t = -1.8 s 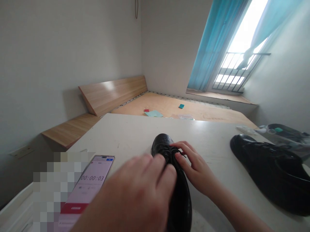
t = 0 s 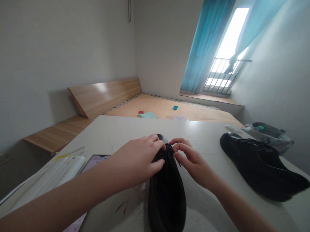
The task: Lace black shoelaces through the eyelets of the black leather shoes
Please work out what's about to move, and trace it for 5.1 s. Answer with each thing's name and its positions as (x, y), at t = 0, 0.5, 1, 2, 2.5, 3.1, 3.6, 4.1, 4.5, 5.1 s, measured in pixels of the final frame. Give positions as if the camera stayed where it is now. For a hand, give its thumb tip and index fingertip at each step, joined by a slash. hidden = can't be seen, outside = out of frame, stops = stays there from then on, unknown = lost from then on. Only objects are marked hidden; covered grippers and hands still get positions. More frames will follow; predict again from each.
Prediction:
black shoelace: (170, 150) (186, 145) (172, 154) (171, 161) (168, 147) (168, 156) (172, 155) (178, 137) (171, 154) (171, 153)
left hand: (163, 161)/(165, 155) (161, 162)/(164, 159) (174, 165)/(161, 166) (158, 155)/(164, 155) (176, 155)/(169, 160) (173, 154)/(175, 161) (173, 161)/(178, 154) (177, 143)/(186, 146) (174, 143)/(185, 156) (166, 157)/(173, 156)
right hand: (175, 153)/(175, 157) (211, 134)/(212, 138) (175, 149)/(172, 152) (216, 139)/(216, 169) (172, 158)/(171, 159) (174, 158)/(175, 162) (176, 156)/(176, 156) (190, 143)/(191, 154) (174, 156)/(171, 155) (178, 153)/(176, 154)

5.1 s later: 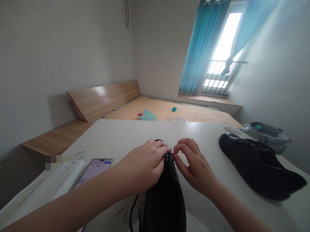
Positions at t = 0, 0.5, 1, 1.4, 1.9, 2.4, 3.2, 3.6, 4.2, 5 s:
black leather shoe: (165, 187) (166, 186) (166, 187) (166, 187) (165, 187) (166, 188) (166, 214) (165, 187) stops
black shoelace: (170, 155) (172, 144) (176, 148) (166, 148) (161, 157) (170, 153) (194, 175) (182, 175) (173, 157) (169, 155)
left hand: (165, 159)/(172, 158) (171, 153)/(163, 155) (172, 141)/(158, 157) (158, 145)/(161, 148) (152, 159)/(158, 159) (164, 156)/(167, 157) (188, 177)/(183, 188) (158, 152)/(167, 144) (159, 155)/(177, 153) (150, 157)/(148, 164)
right hand: (177, 154)/(174, 156) (183, 144)/(183, 155) (186, 143)/(186, 155) (174, 153)/(170, 160) (168, 168)/(165, 160) (175, 150)/(175, 155) (196, 138)/(189, 156) (196, 179)/(188, 167) (172, 153)/(169, 154) (174, 161)/(181, 170)

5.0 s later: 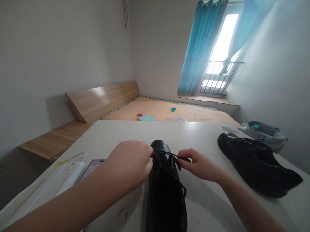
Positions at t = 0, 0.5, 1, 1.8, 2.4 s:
black leather shoe: (166, 187) (165, 187) (165, 187) (165, 187) (169, 209)
black shoelace: (169, 155) (174, 130) (158, 127) (164, 144) (185, 164)
left hand: (150, 158)/(148, 164) (156, 137)/(153, 141) (150, 111)/(159, 123) (146, 109)/(150, 117) (186, 177)/(188, 187)
right hand: (174, 161)/(181, 170) (200, 129)/(207, 141) (172, 159)/(184, 167) (182, 139)/(175, 147) (188, 146)/(181, 155)

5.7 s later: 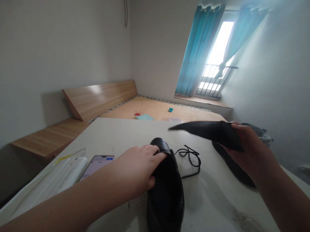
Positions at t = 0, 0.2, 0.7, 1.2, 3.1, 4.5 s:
black leather shoe: (166, 184) (166, 184) (166, 183) (167, 184) (150, 168) (149, 164)
black shoelace: (189, 158) (189, 158) (189, 158) (189, 158) (189, 158) (170, 112)
black insole: (208, 131) (219, 137) (194, 175) (193, 171) (167, 165) (164, 165)
left hand: (153, 177)/(165, 159) (153, 177)/(166, 159) (157, 175)/(168, 168) (161, 188)/(163, 182) (143, 188)/(141, 201) (145, 198)/(151, 200)
right hand: (232, 127)/(229, 133) (226, 136)/(229, 141) (192, 174)/(190, 172) (173, 212)/(168, 198) (168, 147)/(169, 144) (174, 97)/(176, 107)

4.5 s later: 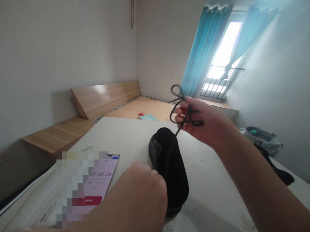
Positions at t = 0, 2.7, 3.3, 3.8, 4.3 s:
black leather shoe: (158, 164) (119, 122) stops
black leather shoe: (271, 166) (271, 166) (253, 166) (240, 176) hidden
black shoelace: (183, 113) (111, 117) stops
black insole: (172, 166) (118, 110) stops
right hand: (183, 98)/(186, 108) (135, 129)/(138, 123) (260, 166)/(262, 160) (226, 183)/(235, 184) (174, 172)/(174, 168)

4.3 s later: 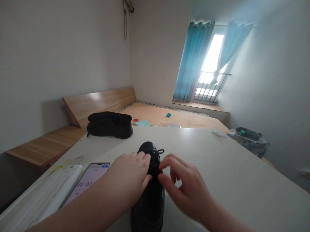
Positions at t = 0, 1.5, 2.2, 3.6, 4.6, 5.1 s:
black leather shoe: (150, 188) (162, 172) (160, 178) (163, 178) (166, 179) (169, 178)
black shoelace: (156, 157) (165, 150) (177, 133) (170, 159) (174, 152) (179, 145)
left hand: (148, 175)/(148, 166) (157, 160)/(154, 167) (180, 136)/(179, 149) (156, 161)/(161, 160) (172, 148)/(174, 157) (175, 145)/(166, 157)
right hand: (156, 176)/(157, 172) (171, 151)/(167, 153) (169, 159)/(163, 157) (170, 153)/(170, 150) (168, 154)/(163, 157) (186, 134)/(183, 146)

